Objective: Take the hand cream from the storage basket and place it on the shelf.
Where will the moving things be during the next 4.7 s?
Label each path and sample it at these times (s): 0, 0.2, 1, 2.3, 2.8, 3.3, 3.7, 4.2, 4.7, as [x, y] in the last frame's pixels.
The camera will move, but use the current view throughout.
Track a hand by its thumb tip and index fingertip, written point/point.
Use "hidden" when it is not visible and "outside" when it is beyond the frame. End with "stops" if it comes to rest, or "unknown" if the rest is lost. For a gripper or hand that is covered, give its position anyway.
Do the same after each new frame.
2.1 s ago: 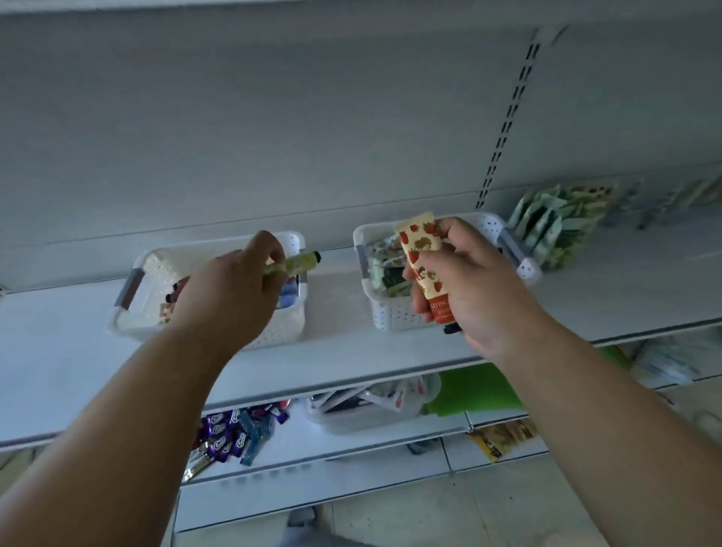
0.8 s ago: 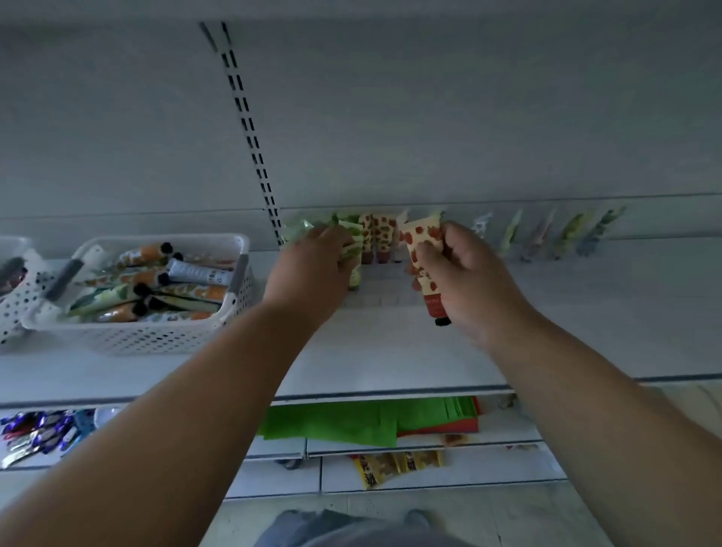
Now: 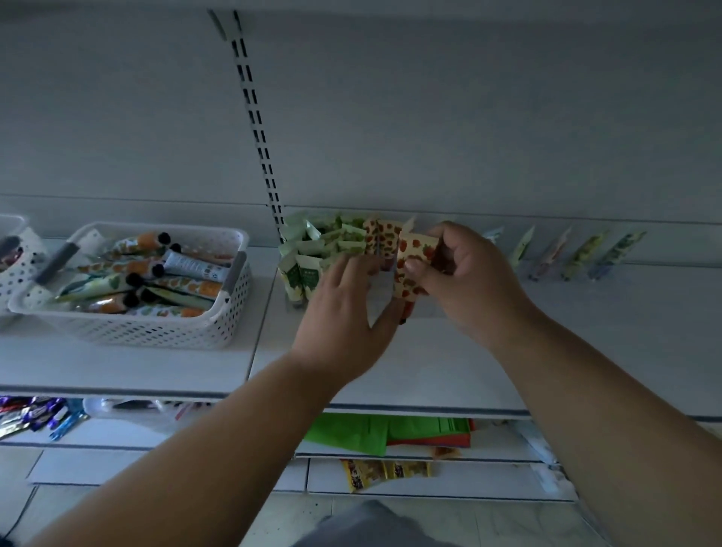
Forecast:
strawberry hand cream tube: [412, 273] [400, 275] [376, 239] hidden hidden hidden hidden hidden hidden
left hand: [396, 299]/[379, 265] [399, 310]/[383, 274] [385, 333]/[366, 304] [139, 388]/[118, 363] outside outside outside outside outside
right hand: [404, 261]/[410, 251] [400, 263]/[403, 250] [379, 221]/[384, 227] [69, 326]/[65, 293] outside outside outside outside outside

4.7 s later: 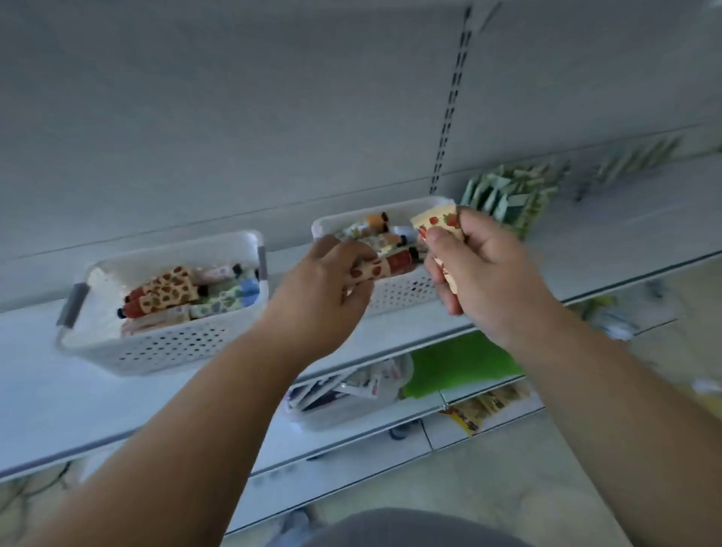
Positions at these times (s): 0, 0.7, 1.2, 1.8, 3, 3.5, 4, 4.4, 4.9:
strawberry hand cream tube: [444, 248] [688, 199] [592, 159] [614, 153] hidden hidden hidden hidden hidden
strawberry hand cream tube: [380, 267] [611, 219] [603, 212] [613, 207] hidden hidden hidden hidden hidden
strawberry hand cream tube: hidden hidden hidden hidden hidden [171, 292] [171, 292] [166, 294] [193, 233]
left hand: [370, 280]/[374, 253] [612, 214]/[611, 193] [601, 211]/[596, 195] [609, 205]/[588, 191] [584, 241]/[568, 237] [441, 328]/[426, 323] [207, 347]/[181, 343] [76, 317]/[55, 311] [122, 259]/[130, 248]
right hand: [429, 233]/[429, 252] [678, 177]/[678, 196] [587, 150]/[586, 148] [616, 178]/[614, 182] [585, 178]/[581, 168] [423, 266]/[414, 252] [184, 279]/[179, 266] [186, 292]/[188, 290] [183, 226]/[192, 226]

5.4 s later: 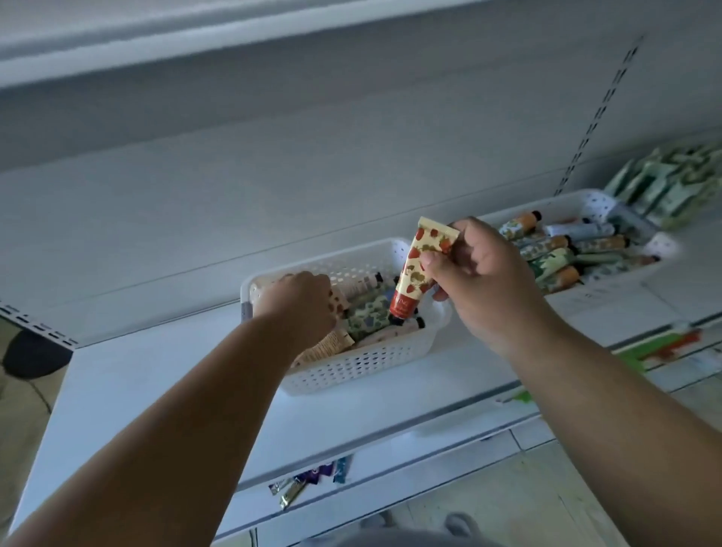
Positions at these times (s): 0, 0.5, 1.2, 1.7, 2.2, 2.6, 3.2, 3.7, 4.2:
strawberry hand cream tube: [421, 268] [630, 263] outside outside [720, 182] hidden hidden hidden hidden
strawberry hand cream tube: [336, 302] [573, 269] outside outside outside outside outside outside hidden
left hand: [330, 307]/[321, 291] [593, 272]/[582, 278] outside outside outside outside/[719, 221] outside/[700, 238] outside/[702, 233] outside
right hand: [425, 250]/[431, 251] [651, 242]/[656, 243] outside outside outside outside outside outside outside

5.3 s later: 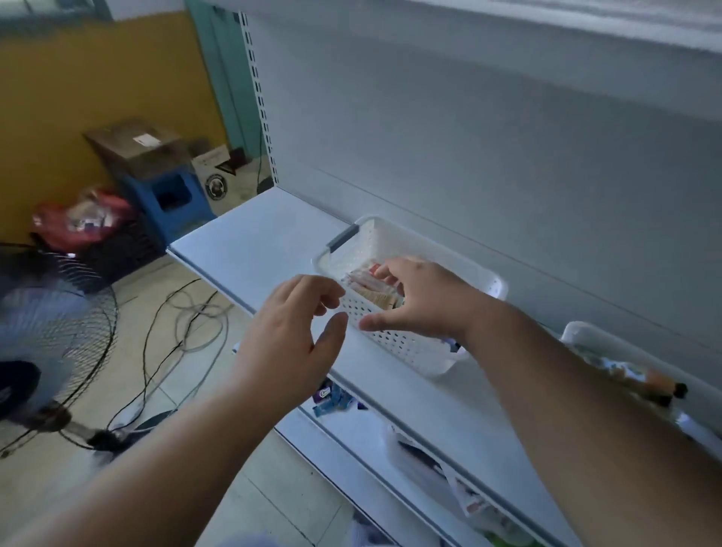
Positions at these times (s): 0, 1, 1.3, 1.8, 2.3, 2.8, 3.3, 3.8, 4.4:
strawberry hand cream tube: hidden [440, 242] [474, 275] [456, 288] [675, 525] hidden hidden outside outside
green and blue hand cream tube: hidden [394, 289] [412, 302] [401, 277] [539, 386] outside outside outside outside
left hand: [343, 314]/[343, 296] [364, 231]/[382, 226] [410, 294]/[425, 297] [427, 274]/[422, 278] [561, 381]/[544, 401] outside outside outside outside
right hand: [356, 327]/[375, 275] [455, 233]/[448, 245] [500, 257]/[504, 262] [480, 257]/[498, 268] outside/[693, 464] unknown

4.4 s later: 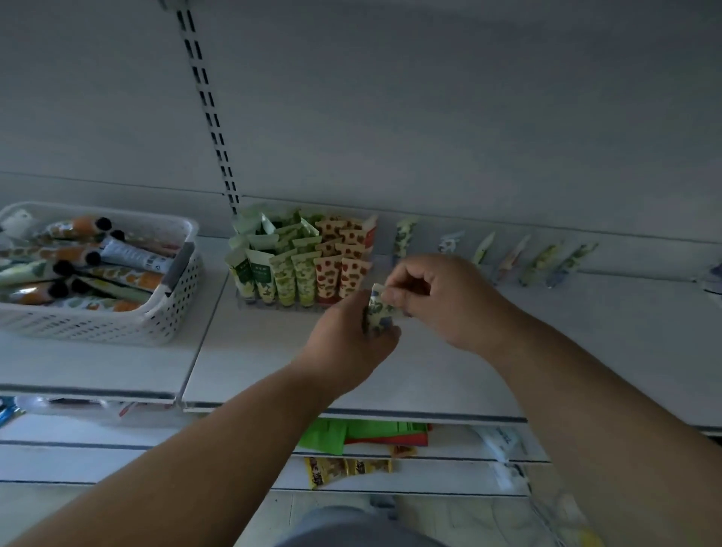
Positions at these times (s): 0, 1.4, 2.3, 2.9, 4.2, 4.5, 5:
green and blue hand cream tube: [379, 309] hidden hidden hidden hidden hidden [403, 260]
pink hand cream tube with red label: hidden hidden hidden hidden outside outside [124, 518]
pink hand cream tube with red label: hidden hidden hidden hidden outside outside [143, 439]
left hand: [396, 326]/[385, 316] [272, 370]/[263, 361] outside outside outside outside [161, 434]/[159, 419]
right hand: [380, 292]/[389, 299] [240, 304]/[243, 282] outside outside outside outside [254, 427]/[256, 408]

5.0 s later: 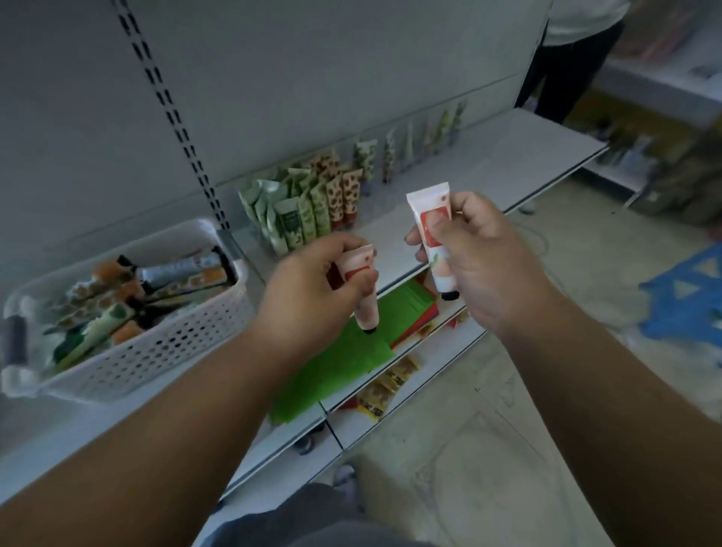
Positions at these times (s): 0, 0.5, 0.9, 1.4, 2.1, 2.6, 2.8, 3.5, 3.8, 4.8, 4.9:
pink hand cream tube with red label: [435, 239] [443, 135] [400, 106] [380, 129] [378, 134] [394, 125] [394, 125] [394, 125] hidden hidden hidden
pink hand cream tube with red label: [361, 286] [398, 200] [398, 197] [389, 202] [395, 205] [392, 197] [395, 191] [355, 157] [354, 167] hidden hidden
left hand: [373, 270]/[372, 256] [401, 181]/[401, 171] [400, 188]/[400, 175] [393, 190]/[388, 180] [398, 192]/[390, 182] [395, 186]/[377, 175] [398, 183]/[373, 175] [393, 232]/[379, 230] [391, 232]/[379, 230] outside outside
right hand: [429, 213]/[420, 210] [427, 134]/[436, 134] [372, 111]/[373, 114] [348, 128]/[347, 130] [346, 137]/[345, 140] [357, 135]/[358, 141] [388, 175]/[389, 174] [348, 139]/[342, 142] [352, 145]/[345, 144] outside outside

